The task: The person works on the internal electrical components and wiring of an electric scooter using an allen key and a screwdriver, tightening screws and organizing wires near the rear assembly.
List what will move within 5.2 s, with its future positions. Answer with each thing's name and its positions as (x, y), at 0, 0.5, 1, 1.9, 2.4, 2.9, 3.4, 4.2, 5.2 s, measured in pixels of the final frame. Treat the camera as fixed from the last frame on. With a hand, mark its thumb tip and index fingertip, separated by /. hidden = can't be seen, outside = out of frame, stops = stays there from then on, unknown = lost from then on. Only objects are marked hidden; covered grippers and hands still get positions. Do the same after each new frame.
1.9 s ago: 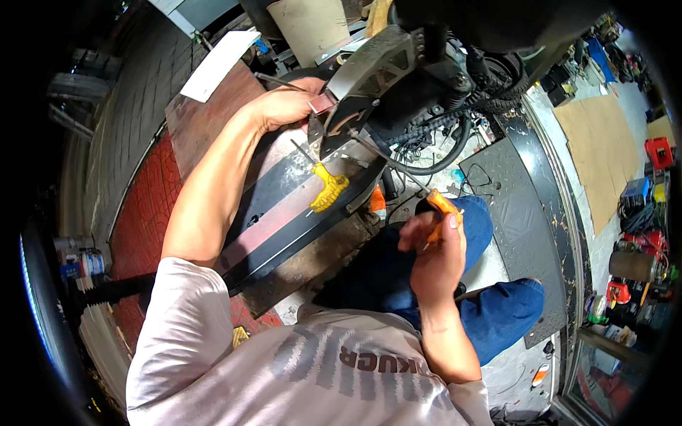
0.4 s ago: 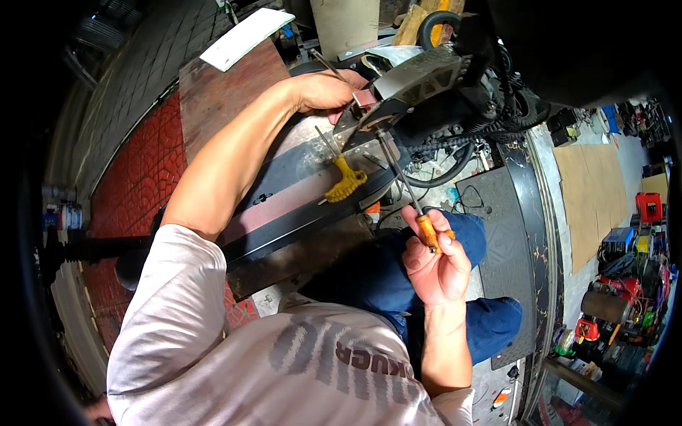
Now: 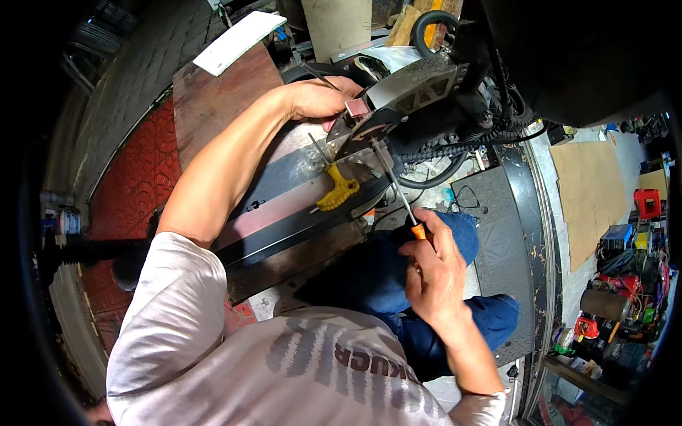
left hand: (368, 113)/(366, 121) (366, 107)/(361, 116) (361, 102)/(347, 111) (363, 114)/(364, 119) (364, 111)/(358, 113) (363, 102)/(360, 112) (362, 112)/(357, 121) (359, 101)/(352, 113) (366, 111)/(359, 119)
right hand: (415, 260)/(410, 256) (436, 239)/(404, 205) (418, 251)/(380, 224) (456, 243)/(426, 205) (404, 279)/(408, 238) (403, 254)/(395, 222) (420, 243)/(433, 211) (427, 253)/(418, 232) (459, 227)/(432, 233)

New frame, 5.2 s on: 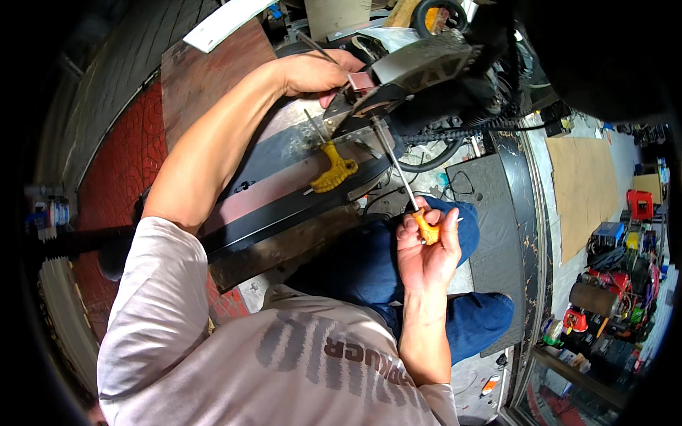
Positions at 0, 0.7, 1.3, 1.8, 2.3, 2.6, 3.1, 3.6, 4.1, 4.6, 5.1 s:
orange T-handle hex driver: (413, 202) (432, 204) (444, 202) (455, 212) (451, 213) (437, 210) (420, 213) (409, 208) (411, 200) stops
L-shaped steel Allen key: (322, 51) (384, 44) (386, 41) (397, 48) (390, 45) (394, 42) (332, 46) (310, 120) (286, 170) (299, 148) (299, 148)
left hand: (367, 88)/(359, 96) (389, 88)/(385, 99) (385, 87)/(383, 99) (390, 92)/(394, 103) (375, 86)/(376, 101) (384, 89)/(381, 100) (368, 86)/(362, 97) (315, 98)/(309, 106) (289, 122)/(287, 113) (279, 132)/(293, 116) (358, 199)/(370, 175)
right hand: (460, 214)/(433, 218) (416, 261)/(430, 214) (421, 245)/(426, 214) (451, 233)/(446, 211) (441, 247)/(461, 234) (436, 241)/(425, 237) (451, 215)/(405, 228) (446, 197)/(399, 216) (414, 229)/(421, 205) (442, 213)/(406, 188) (432, 214)/(402, 198)

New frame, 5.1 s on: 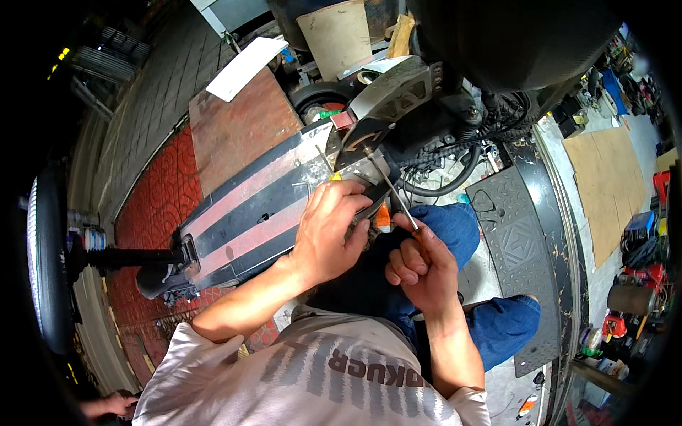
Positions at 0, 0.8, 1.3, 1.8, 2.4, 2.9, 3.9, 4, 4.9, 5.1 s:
orange T-handle hex driver: (410, 219) (420, 237) (428, 224) (434, 225) (484, 280) (433, 236) (439, 221) (436, 221) (503, 241) (485, 248)
left hand: (359, 222)/(365, 198) (350, 197)/(357, 184) (319, 223)/(318, 214) (325, 244)/(321, 220) (323, 231)/(323, 217) (325, 222)/(324, 213) (335, 239)/(328, 213) (336, 239)/(327, 213) (330, 219)/(329, 214) (328, 217)/(326, 215)
right hand: (428, 229)/(399, 216) (439, 248)/(410, 235) (459, 233)/(425, 222) (459, 239)/(424, 230) (466, 300)/(481, 287) (457, 246)/(428, 233) (455, 245)/(438, 228) (447, 250)/(439, 226) (513, 249)/(506, 245) (493, 257)/(491, 248)

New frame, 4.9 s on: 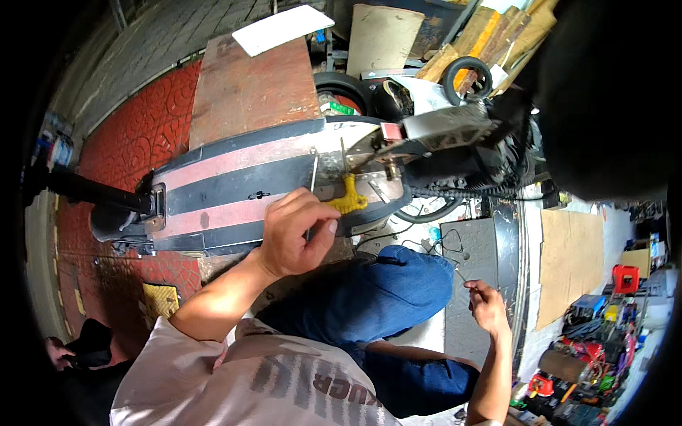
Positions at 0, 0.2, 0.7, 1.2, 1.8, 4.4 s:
orange T-handle hex driver: (469, 284) (447, 284) stops
small black coil spring: (259, 195) (259, 195) (259, 195) (259, 195) (428, 250) (453, 240)
left hand: (329, 222)/(332, 217) (327, 219)/(327, 216) (322, 208)/(318, 208) (251, 205)/(249, 187) (414, 236)/(420, 236) unknown
right hand: (476, 294)/(469, 289) (452, 295)/(451, 286) (451, 250)/(451, 250) (420, 222)/(420, 222) (425, 260)/(439, 244) (452, 245)/(448, 236)

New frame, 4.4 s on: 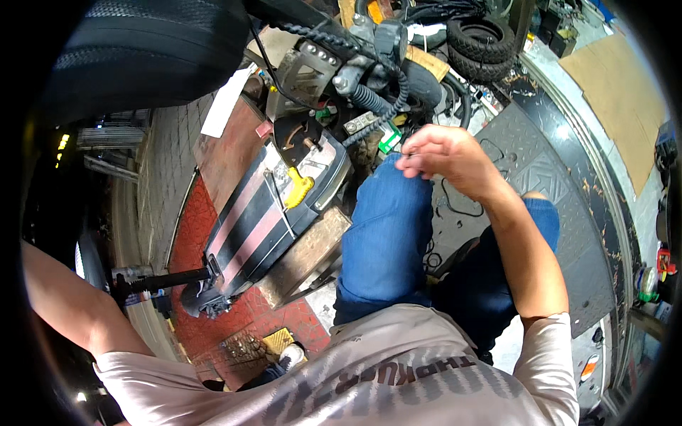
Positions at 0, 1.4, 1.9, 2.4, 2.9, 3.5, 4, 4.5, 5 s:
right hand: (414, 160)/(408, 155) (320, 126)/(315, 117) (321, 122)/(312, 113) (315, 116)/(310, 108) (312, 117)/(307, 108) (310, 114)/(313, 112) (312, 119)/(313, 127) (307, 116)/(308, 112) (306, 120)/(310, 112)

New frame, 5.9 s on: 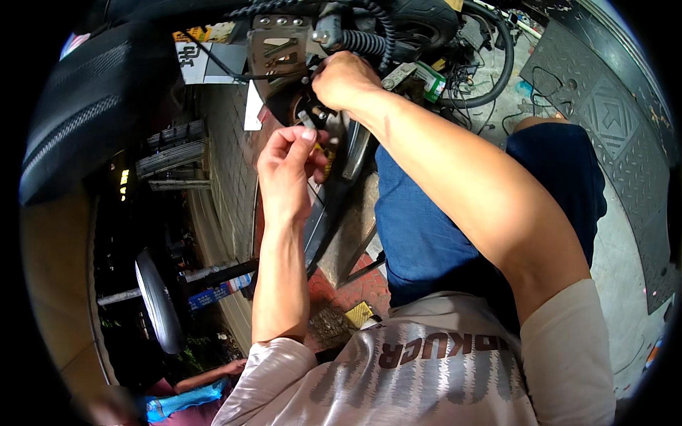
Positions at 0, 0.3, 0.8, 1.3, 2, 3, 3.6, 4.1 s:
short steel locking pin: (307, 120) (301, 107) (308, 104) (307, 101) (309, 101) (312, 101) (319, 97) (327, 97)
left hand: (308, 131)/(311, 136) (297, 116)/(303, 120) (310, 108)/(310, 121) (311, 101)/(310, 113) (317, 102)/(310, 107) (319, 104)/(263, 104) (328, 102)/(272, 95) (339, 103)/(295, 84)
right hand: (317, 78)/(323, 78) (318, 84)/(326, 80) (315, 84)/(326, 81) (318, 85)/(322, 83) (320, 85)/(324, 82) (331, 84)/(325, 87) (330, 87)/(326, 82) (342, 85)/(339, 88)

